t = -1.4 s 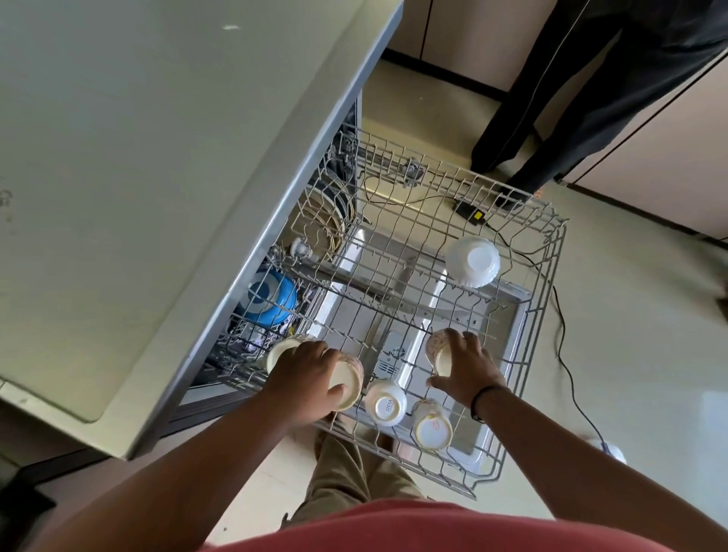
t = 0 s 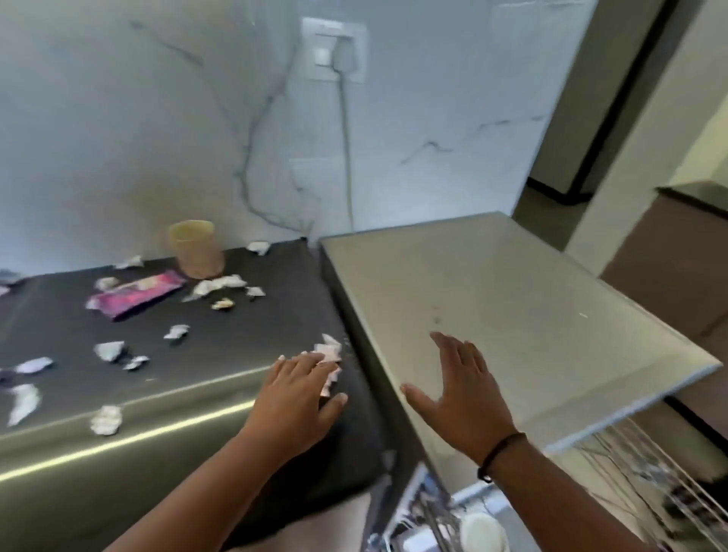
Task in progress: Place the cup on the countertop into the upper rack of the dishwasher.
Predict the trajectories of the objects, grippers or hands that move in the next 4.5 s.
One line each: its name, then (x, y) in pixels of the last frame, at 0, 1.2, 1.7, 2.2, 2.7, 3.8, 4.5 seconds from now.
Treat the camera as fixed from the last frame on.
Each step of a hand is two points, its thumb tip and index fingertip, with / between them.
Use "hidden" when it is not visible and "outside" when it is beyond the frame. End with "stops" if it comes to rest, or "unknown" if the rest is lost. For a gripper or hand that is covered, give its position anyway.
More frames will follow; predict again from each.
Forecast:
red floral mug: (197, 248) (194, 245) (221, 241) (330, 316) (602, 431) outside outside
left hand: (344, 396)/(337, 365) (211, 361)/(186, 322) (210, 360)/(189, 322) (356, 315)/(364, 308) (609, 421)/(595, 436) (564, 451)/(578, 397) (564, 449)/(578, 396)
right hand: (403, 381)/(432, 329) (188, 259)/(218, 231) (214, 240)/(239, 226) (361, 306)/(353, 305) (622, 450)/(608, 425) outside outside

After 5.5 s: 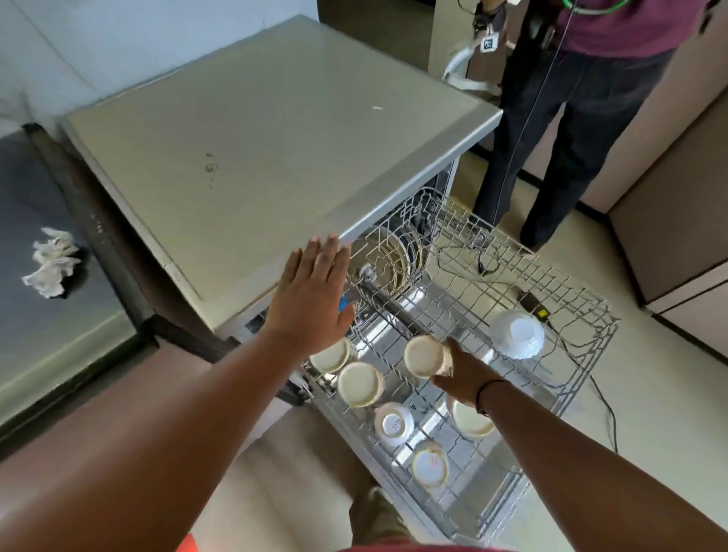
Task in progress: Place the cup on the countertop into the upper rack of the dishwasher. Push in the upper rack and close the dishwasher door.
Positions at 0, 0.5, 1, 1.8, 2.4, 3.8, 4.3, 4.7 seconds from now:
upper dishwasher wire rack: (455, 347) (455, 347) (455, 347) (455, 347) (440, 339) (326, 230) (322, 225) (340, 248)
left hand: (352, 301)/(343, 242) outside/(308, 495) outside/(439, 500) (490, 519)/(502, 518) (491, 471)/(489, 470) (332, 307)/(340, 299) (334, 308)/(334, 301) (446, 458)/(444, 458)
right hand: (430, 376)/(445, 337) (458, 507)/(461, 433) (586, 522)/(570, 439) (639, 392)/(626, 407) (562, 333)/(552, 362) (420, 219)/(393, 246) (415, 223)/(394, 244) (514, 352)/(505, 375)

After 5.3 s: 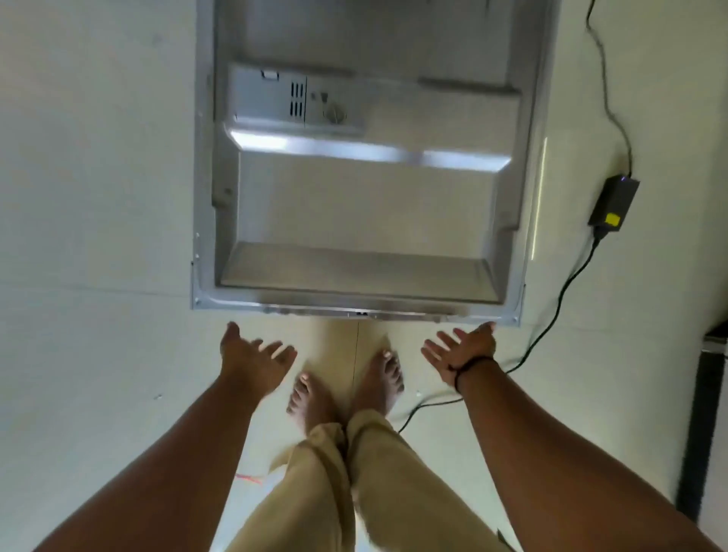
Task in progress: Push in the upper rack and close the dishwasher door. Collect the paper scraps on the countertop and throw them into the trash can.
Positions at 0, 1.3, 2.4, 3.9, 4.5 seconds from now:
steel dishwasher door: (366, 159) outside outside hidden hidden

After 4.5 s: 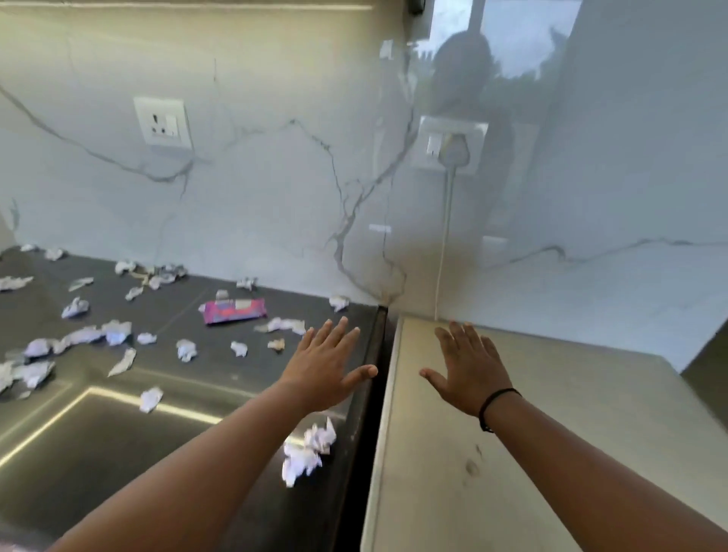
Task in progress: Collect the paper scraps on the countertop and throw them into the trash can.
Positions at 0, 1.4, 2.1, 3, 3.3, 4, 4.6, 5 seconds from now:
left hand: (373, 365)/(356, 322) (425, 338)/(425, 288) outside outside outside outside outside outside
right hand: (422, 366)/(438, 324) (468, 385)/(482, 350) outside outside outside outside outside outside

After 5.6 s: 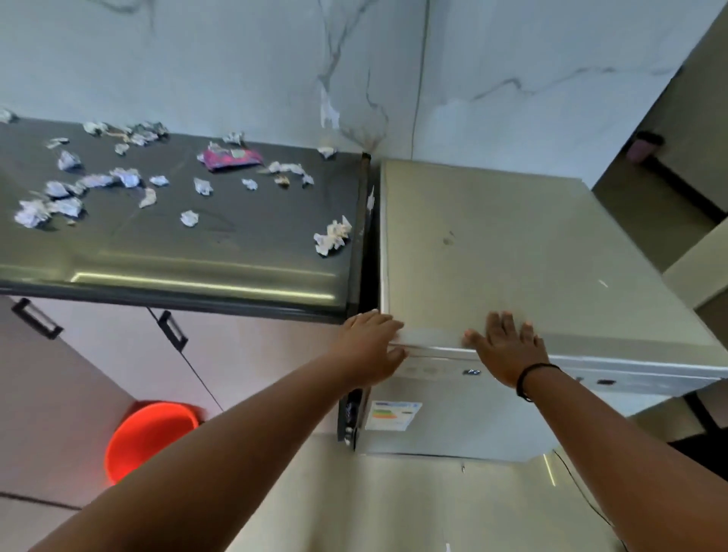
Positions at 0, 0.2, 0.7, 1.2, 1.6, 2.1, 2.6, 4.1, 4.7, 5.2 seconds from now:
pink wrapper with paper scraps: (231, 158) (231, 158) (231, 158) (231, 158) (231, 158) (243, 157) (252, 171) hidden hidden hidden
bunch of crumpled white paper scraps: (332, 236) (332, 236) (327, 239) (313, 203) (314, 182) (306, 174) (279, 182) (281, 222) (276, 239) (247, 270)
left hand: (407, 345)/(403, 315) (334, 303)/(334, 278) (206, 247)/(169, 217) (220, 205)/(185, 175) (235, 183)/(208, 151) (245, 169)/(228, 143) (233, 173)/(238, 166) (246, 189)/(249, 190) (200, 221)/(203, 224) (101, 316)/(106, 316)
right hand: (469, 332)/(491, 312) (392, 310)/(431, 284) (296, 246)/(332, 213) (291, 197)/(320, 175) (288, 175)/(321, 152) (288, 167)/(304, 154) (258, 177)/(274, 169) (256, 202)/(274, 213) (254, 219)/(266, 233) (216, 261)/(228, 278)

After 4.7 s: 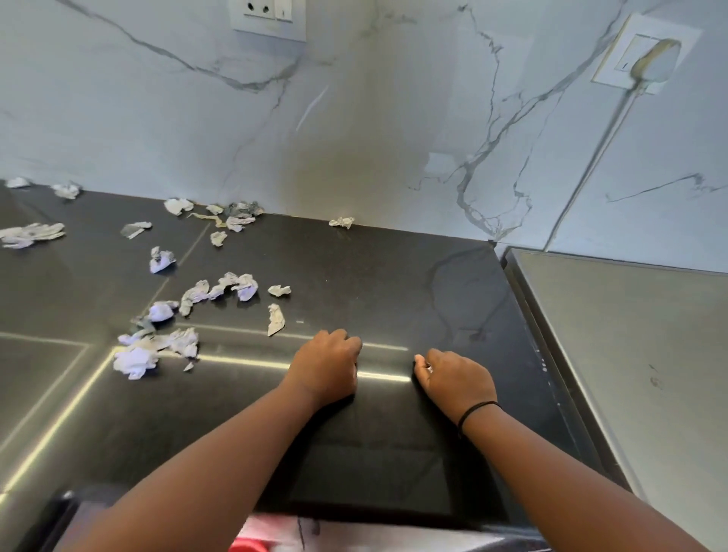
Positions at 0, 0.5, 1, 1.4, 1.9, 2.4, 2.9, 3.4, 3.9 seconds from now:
bunch of crumpled white paper scraps: (429, 368) (438, 442) outside outside outside outside outside hidden hidden
left hand: (349, 354)/(348, 355) outside outside outside outside outside outside (24, 541)/outside (194, 372)/(109, 310)
right hand: (418, 351)/(430, 368) (419, 452)/(452, 490) outside outside outside outside outside (167, 465)/(206, 382) (258, 332)/(310, 276)

